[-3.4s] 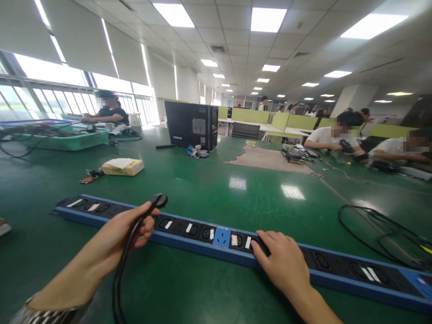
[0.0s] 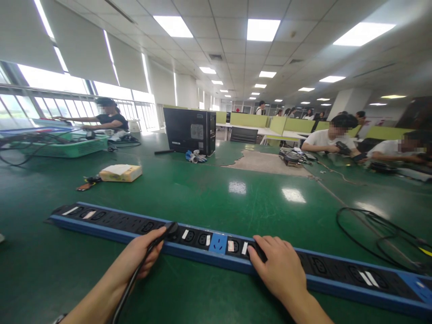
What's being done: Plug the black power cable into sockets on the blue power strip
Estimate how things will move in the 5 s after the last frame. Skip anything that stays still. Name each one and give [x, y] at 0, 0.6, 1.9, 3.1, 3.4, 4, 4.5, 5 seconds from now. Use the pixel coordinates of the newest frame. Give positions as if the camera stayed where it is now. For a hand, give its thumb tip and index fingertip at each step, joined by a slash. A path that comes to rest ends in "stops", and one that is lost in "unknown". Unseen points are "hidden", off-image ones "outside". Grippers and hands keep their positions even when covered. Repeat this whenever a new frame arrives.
black power cable with plug: [150, 249] [154, 246] [154, 254] [252, 256] [230, 239] [218, 265] [206, 266] [211, 267]
left hand: [170, 224]/[161, 247] [172, 225]/[169, 238] [174, 230]/[162, 251] [247, 235]/[249, 244] [210, 213]/[209, 219] [218, 238]/[218, 263] [219, 238]/[214, 266] [224, 237]/[219, 265]

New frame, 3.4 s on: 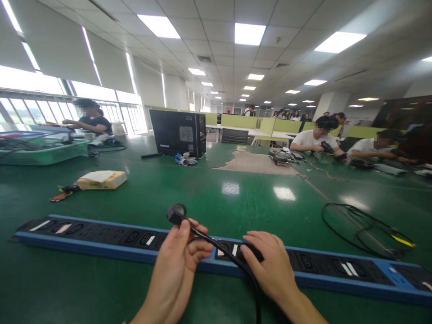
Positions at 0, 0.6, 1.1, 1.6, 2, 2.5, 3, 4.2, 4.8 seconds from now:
black power cable with plug: [217, 246] [206, 274] [194, 276] [200, 275] [202, 267] [223, 255] [273, 272] [336, 266] [333, 265]
left hand: [196, 220]/[196, 226] [205, 245]/[206, 272] [208, 244]/[203, 274] [212, 243]/[208, 273] [212, 238]/[209, 261] [235, 229]/[224, 255] [266, 300]/[266, 292] [246, 261]/[240, 235] [243, 262]/[240, 235]

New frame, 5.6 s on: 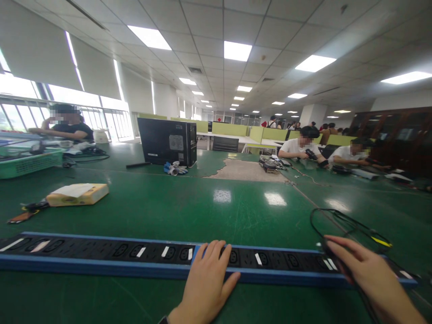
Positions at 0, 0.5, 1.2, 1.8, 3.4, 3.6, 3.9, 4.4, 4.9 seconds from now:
black power cable with plug: [348, 272] [365, 271] [383, 271] [382, 272] [393, 273] [389, 273] [386, 277] [426, 291] [401, 297]

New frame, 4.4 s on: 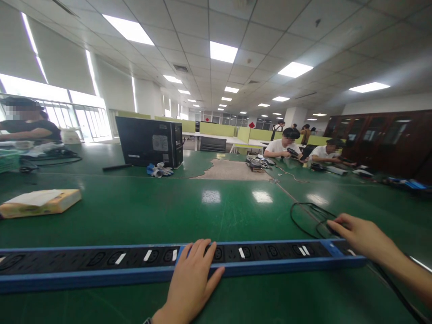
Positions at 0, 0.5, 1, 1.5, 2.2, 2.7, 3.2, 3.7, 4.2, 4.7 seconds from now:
black power cable with plug: [373, 264] [357, 272] [356, 266] [354, 269] [353, 277] [334, 268] [327, 269] [308, 269] [308, 276] [301, 259]
right hand: [323, 225]/[329, 234] [316, 236]/[324, 245] [317, 235]/[326, 247] [314, 235]/[323, 245] [316, 237]/[323, 246] [306, 240]/[311, 251] [294, 236]/[297, 246] [283, 239]/[287, 247] [283, 243]/[286, 247] [272, 222]/[276, 230]

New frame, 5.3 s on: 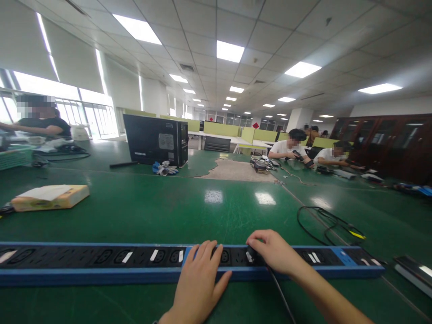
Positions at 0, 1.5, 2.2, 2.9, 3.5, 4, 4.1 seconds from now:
black power cable with plug: [272, 274] [245, 280] [248, 278] [178, 282] [187, 277] stops
left hand: [227, 270]/[225, 248] [226, 267]/[224, 249] [253, 254]/[252, 274] [192, 250]/[189, 275] [198, 250]/[195, 280] [199, 251]/[198, 276] [194, 245]/[195, 271]
right hand: [251, 241]/[249, 249] [238, 246]/[237, 250] [243, 225]/[242, 242] [241, 225]/[241, 243] [238, 228]/[241, 246] [236, 231]/[242, 248] [236, 232]/[242, 248]

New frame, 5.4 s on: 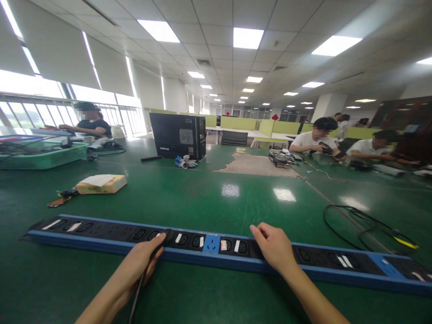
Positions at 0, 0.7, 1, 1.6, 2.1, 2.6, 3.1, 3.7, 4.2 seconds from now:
black power cable with plug: [148, 264] [138, 245] [212, 258] [245, 265] [244, 263] [245, 261] [269, 253] [266, 250] [265, 251]
left hand: [173, 232]/[157, 260] [155, 222]/[150, 247] [219, 238]/[216, 264] [252, 252]/[248, 281] [250, 246]/[251, 273] [251, 244]/[247, 271] [233, 222]/[232, 223] stops
right hand: [252, 225]/[260, 241] [252, 226]/[258, 241] [252, 225]/[256, 239] [251, 229]/[255, 240] [251, 229]/[254, 240] [238, 240]/[241, 239] [261, 219]/[252, 221] [258, 220]/[250, 222] [257, 221]/[250, 223]

